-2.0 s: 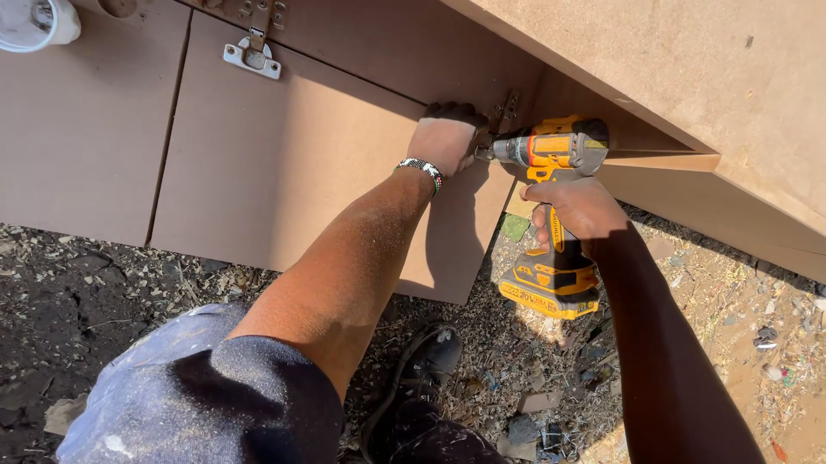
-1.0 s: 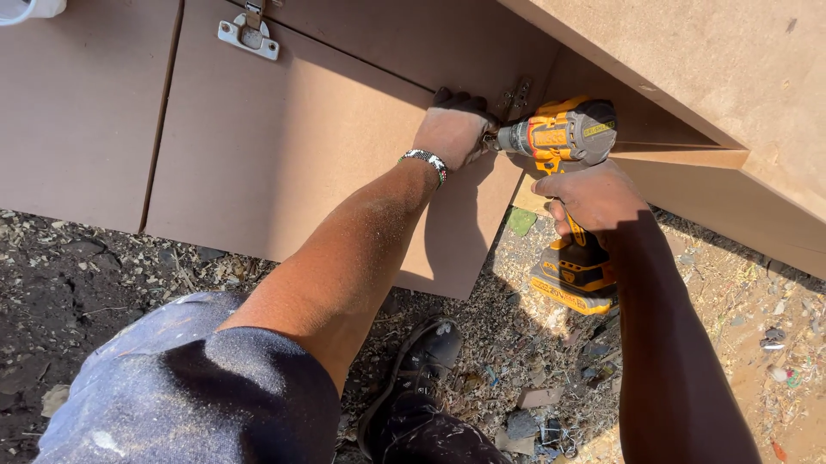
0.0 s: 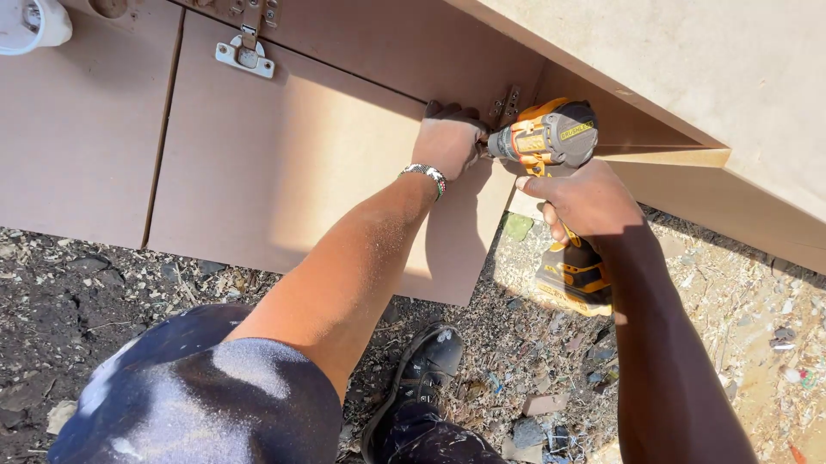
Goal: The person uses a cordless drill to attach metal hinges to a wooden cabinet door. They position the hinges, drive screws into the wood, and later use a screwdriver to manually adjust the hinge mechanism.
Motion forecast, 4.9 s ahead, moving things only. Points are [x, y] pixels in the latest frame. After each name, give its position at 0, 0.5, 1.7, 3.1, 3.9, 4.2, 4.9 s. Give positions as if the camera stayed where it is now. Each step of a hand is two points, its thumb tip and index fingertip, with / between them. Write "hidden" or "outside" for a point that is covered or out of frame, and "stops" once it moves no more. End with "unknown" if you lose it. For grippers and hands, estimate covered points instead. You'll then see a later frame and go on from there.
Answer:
yellow and black cordless drill: [559, 184] [579, 203] [576, 201] [552, 196] [239, 166] [250, 171] [419, 187]
left hand: [477, 150]/[479, 143] [492, 141]/[479, 136] [491, 157]/[489, 161] [478, 137]/[463, 141] [48, 14]/outside outside [255, 55]/[259, 67]
right hand: [519, 191]/[537, 207] [541, 204]/[558, 222] [553, 200]/[559, 214] [523, 209]/[532, 224] [256, 200]/[225, 132] [252, 204]/[243, 148] [422, 214]/[434, 166]

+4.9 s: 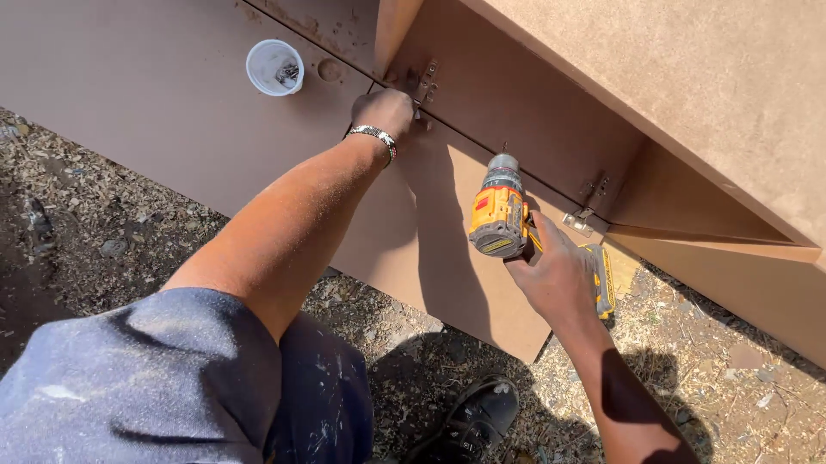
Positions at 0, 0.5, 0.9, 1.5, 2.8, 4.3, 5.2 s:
yellow and black cordless drill: [516, 232] [508, 118] [489, 109] [495, 106] [487, 101] [486, 114] [463, 144]
left hand: [408, 114]/[406, 123] [403, 110]/[404, 120] [397, 134]/[395, 132] [418, 109]/[410, 118] [413, 108]/[417, 110] [424, 93]/[434, 98] [312, 65]/[311, 66]
right hand: [515, 254]/[532, 217] [483, 114]/[495, 137] [462, 107]/[475, 139] [472, 105]/[481, 132] [463, 114]/[483, 135] [463, 128]/[488, 146] [450, 162]/[476, 172]

